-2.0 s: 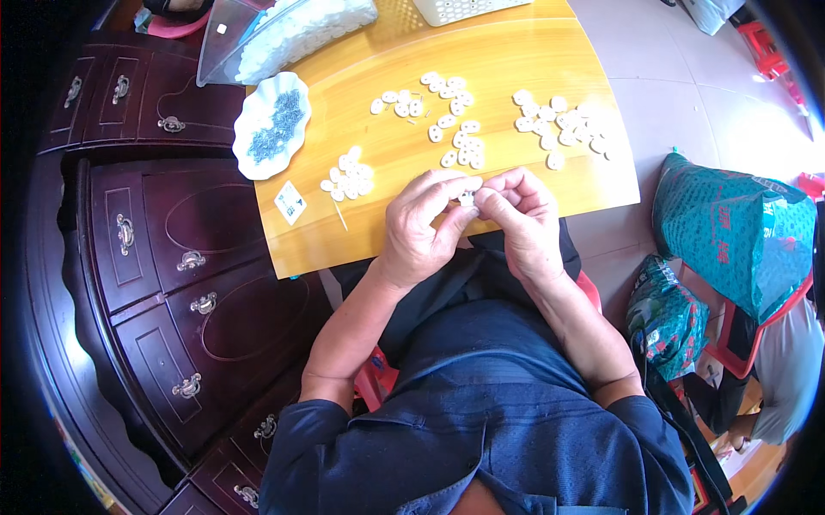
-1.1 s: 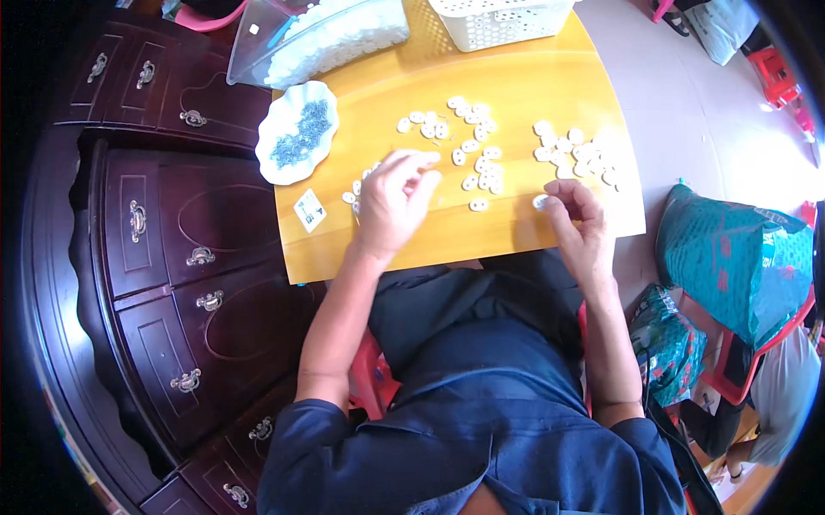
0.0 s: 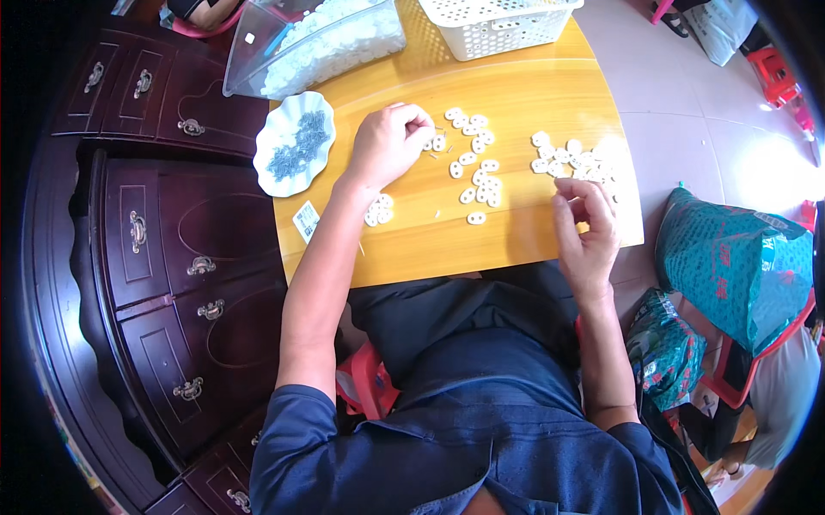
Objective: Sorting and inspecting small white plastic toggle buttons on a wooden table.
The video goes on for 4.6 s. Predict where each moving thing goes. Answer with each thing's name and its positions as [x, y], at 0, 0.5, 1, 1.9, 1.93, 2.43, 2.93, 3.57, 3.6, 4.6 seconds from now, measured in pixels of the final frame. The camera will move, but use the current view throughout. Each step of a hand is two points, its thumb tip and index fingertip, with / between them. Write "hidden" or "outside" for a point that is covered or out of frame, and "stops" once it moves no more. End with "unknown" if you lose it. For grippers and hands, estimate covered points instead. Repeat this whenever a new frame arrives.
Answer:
white toggle button base: hidden hidden [493, 220] [491, 223] [491, 224] [486, 228] [481, 233] stops
left hand: [429, 130]/[427, 130] [475, 220]/[476, 218] [408, 147]/[405, 145] [411, 182]/[410, 180] [414, 187]/[415, 184] [451, 227]/[454, 222] [458, 227]/[460, 219] [465, 225]/[468, 213] stops
right hand: [561, 200]/[561, 188] [483, 229]/[486, 217] [497, 223]/[491, 212] [496, 225]/[487, 215] [495, 226]/[485, 215] [497, 223]/[485, 223] [487, 232]/[480, 217] [483, 237]/[485, 219] [483, 237]/[485, 219] [479, 236]/[488, 229]

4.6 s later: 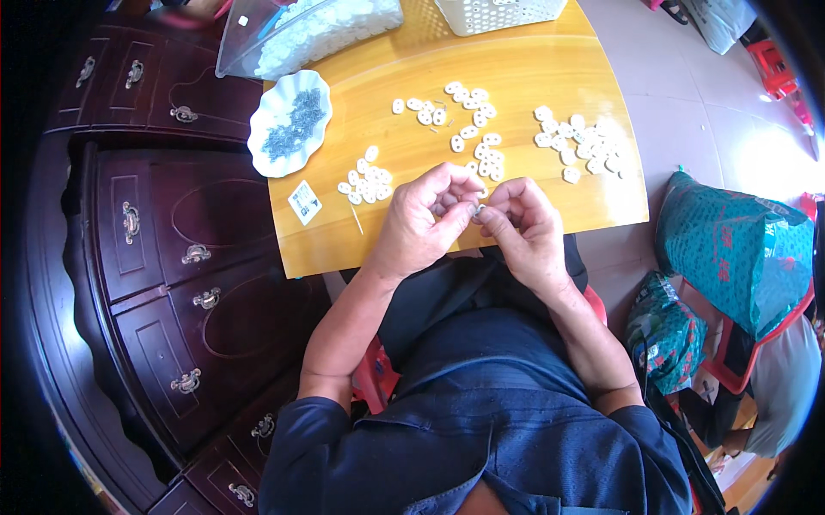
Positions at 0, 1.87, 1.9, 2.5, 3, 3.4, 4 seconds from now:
white two-hole toggle cover: [397, 107] [473, 203] [473, 203] [478, 204] [482, 204] stops
left hand: [471, 206]/[477, 188] [466, 209]/[476, 190] [465, 209]/[477, 190] [469, 210]/[484, 192] [472, 208]/[488, 195] [489, 217]/[494, 182] [485, 217]/[491, 187]
right hand: [482, 211]/[491, 204] [494, 209]/[496, 198] [495, 209]/[496, 198] [492, 210]/[495, 200] [493, 204]/[491, 193] [492, 201]/[482, 202] [498, 196]/[482, 204]

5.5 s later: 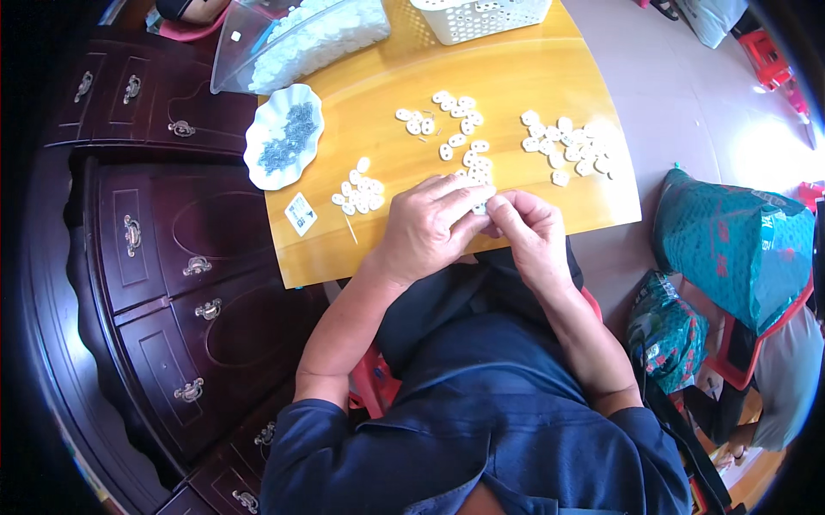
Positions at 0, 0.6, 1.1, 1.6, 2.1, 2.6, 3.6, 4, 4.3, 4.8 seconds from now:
white toggle button base: [480, 207] [538, 176] [547, 171] [548, 175] hidden hidden [548, 173] stops
white two-hole toggle cover: [480, 207] [538, 176] [547, 171] [548, 175] hidden hidden [548, 173] stops
white toggle button base: hidden hidden [416, 116] [416, 116] [416, 116] [416, 116] [416, 116] [415, 114] [425, 131] [445, 168]
left hand: [484, 216]/[487, 186] [401, 144]/[420, 125] [399, 133]/[406, 118] [392, 128]/[395, 126] [395, 124]/[390, 125] [412, 119]/[415, 112] [405, 113]/[405, 109] [411, 112]/[406, 111] [408, 115]/[401, 112] [448, 191]/[446, 187]
right hand: [494, 200]/[480, 208] [546, 174]/[546, 180] [555, 168]/[558, 174] [559, 170]/[561, 164] [539, 177]/[540, 175] [525, 186]/[527, 184] [516, 191]/[517, 186] [513, 192]/[516, 187] unknown

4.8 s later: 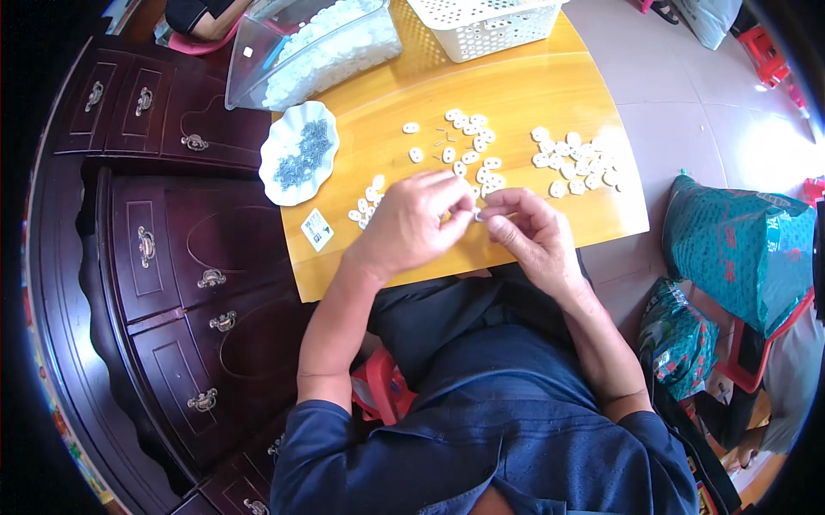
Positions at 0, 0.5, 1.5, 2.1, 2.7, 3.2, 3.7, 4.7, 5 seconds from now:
white toggle button base: [460, 185] [484, 230] [480, 256] [486, 224] [484, 230] [486, 232] [484, 233] [504, 212] [500, 215]
white two-hole toggle cover: [416, 154] [416, 154] [416, 154] [416, 154] [416, 154] [416, 154] [416, 154] [416, 158] [472, 194]
left hand: [464, 207]/[461, 204] [478, 238]/[472, 229] [468, 245]/[468, 241] [472, 229]/[465, 228] [472, 228]/[468, 227] unknown
right hand: [493, 219]/[491, 212] [496, 222]/[487, 223] [484, 241]/[477, 246] [494, 225]/[490, 221] [491, 228]/[485, 221] [492, 229]/[487, 221] [488, 229]/[483, 222] [511, 211]/[507, 204] [507, 214]/[502, 205]

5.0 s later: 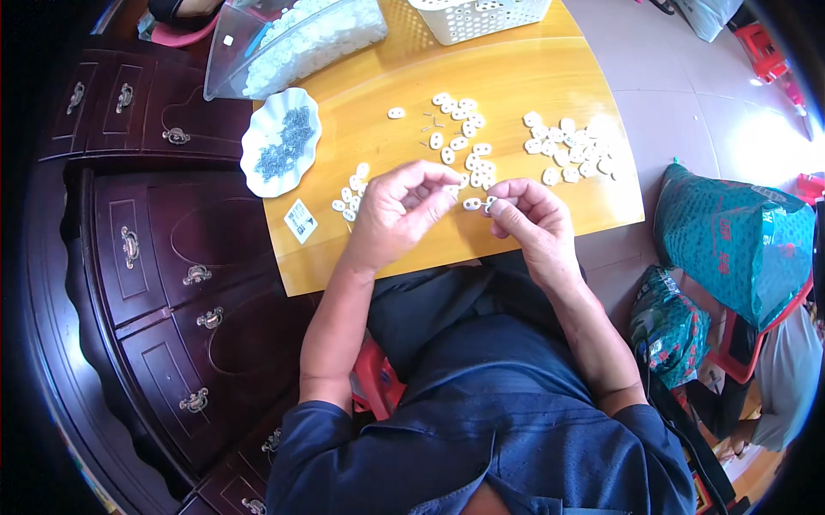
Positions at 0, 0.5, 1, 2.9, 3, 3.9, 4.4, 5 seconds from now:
white toggle button base: [490, 205] [486, 210] [496, 202] [478, 218] [479, 218] [486, 214] [494, 213] [525, 219]
white two-hole toggle cover: [460, 183] [466, 213] [471, 214] [473, 214] [474, 214] [487, 213] [496, 214] [529, 222]
left hand: [450, 195]/[455, 181] [466, 218]/[468, 201] [471, 223]/[470, 211] [474, 225]/[482, 200] [474, 226]/[482, 200] [491, 221]/[490, 193] [497, 221]/[497, 200] [528, 229]/[535, 203]
right hand: [497, 204]/[492, 194] [494, 210]/[488, 203] [506, 200]/[500, 191] [487, 212]/[481, 207] [487, 212]/[481, 207] [504, 202]/[487, 209] [507, 206]/[490, 213] [544, 213]/[526, 214]

